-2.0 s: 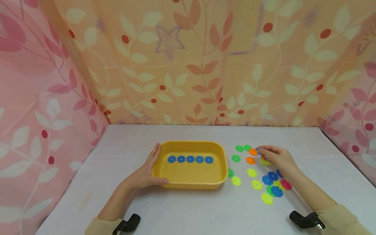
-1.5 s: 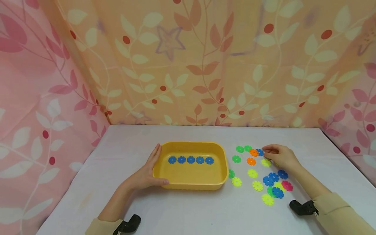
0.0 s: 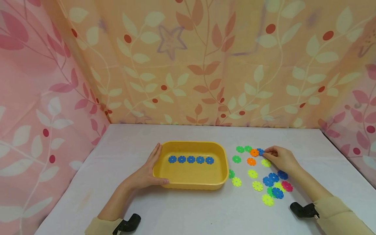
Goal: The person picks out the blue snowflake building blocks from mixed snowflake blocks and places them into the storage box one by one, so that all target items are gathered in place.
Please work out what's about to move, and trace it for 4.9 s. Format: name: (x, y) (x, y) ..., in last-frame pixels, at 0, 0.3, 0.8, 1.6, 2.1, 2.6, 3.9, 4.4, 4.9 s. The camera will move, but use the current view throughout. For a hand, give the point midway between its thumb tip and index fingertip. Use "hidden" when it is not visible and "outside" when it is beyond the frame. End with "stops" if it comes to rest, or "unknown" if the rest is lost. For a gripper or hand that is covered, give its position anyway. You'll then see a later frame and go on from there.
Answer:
blue snowflake block: (261, 152) (261, 152) (249, 151) (195, 162) (178, 176) (174, 179) (168, 178) stops
right hand: (264, 155) (266, 155) (253, 154) (198, 164) (180, 177) (175, 180) (175, 180) (203, 166) (250, 168)

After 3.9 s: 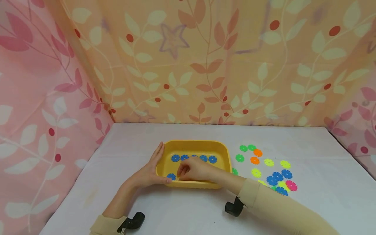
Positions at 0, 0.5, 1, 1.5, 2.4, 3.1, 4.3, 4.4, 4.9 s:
blue snowflake block: (272, 180) (272, 180) (272, 180) (272, 181) (264, 178) (263, 177) (254, 172) (250, 169) (214, 162)
right hand: (178, 179) (206, 165) (254, 167) (275, 181) (267, 179) (266, 179) (258, 174) (254, 172) (216, 164)

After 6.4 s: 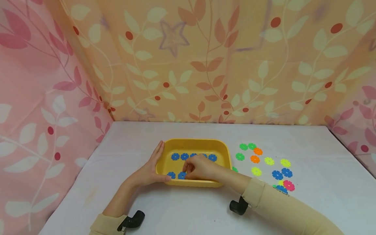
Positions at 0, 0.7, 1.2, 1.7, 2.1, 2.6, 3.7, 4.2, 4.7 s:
blue snowflake block: (277, 175) (277, 175) (277, 175) (278, 175) (278, 175) (278, 175) (269, 175) stops
right hand: (183, 177) (182, 175) (202, 166) (246, 164) (268, 170) (282, 176) (272, 176) stops

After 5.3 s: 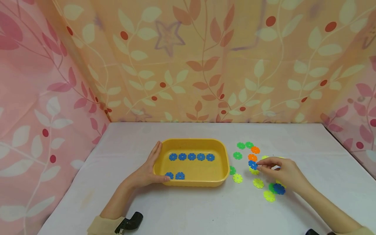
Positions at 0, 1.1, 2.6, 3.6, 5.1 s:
blue snowflake block: (253, 165) (199, 167) (193, 177) stops
right hand: (259, 168) (203, 168) (195, 177) (198, 172) (278, 182)

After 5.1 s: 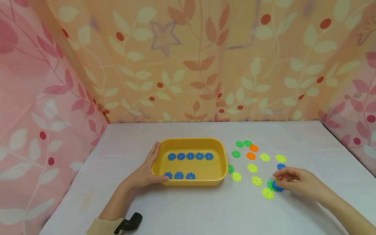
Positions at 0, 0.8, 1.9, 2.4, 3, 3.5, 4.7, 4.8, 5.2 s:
blue snowflake block: (277, 187) (272, 182) (269, 180) (263, 177) (242, 167) (217, 167) (201, 176) stops
right hand: (276, 180) (276, 186) (274, 184) (269, 180) (248, 171) (222, 169) (204, 176) stops

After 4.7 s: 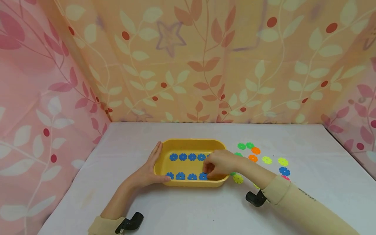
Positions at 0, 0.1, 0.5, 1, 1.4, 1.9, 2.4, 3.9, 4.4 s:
right hand: (206, 177) (206, 177) (205, 177) (205, 176) (204, 169) (231, 161) (276, 165) (290, 174) (289, 173)

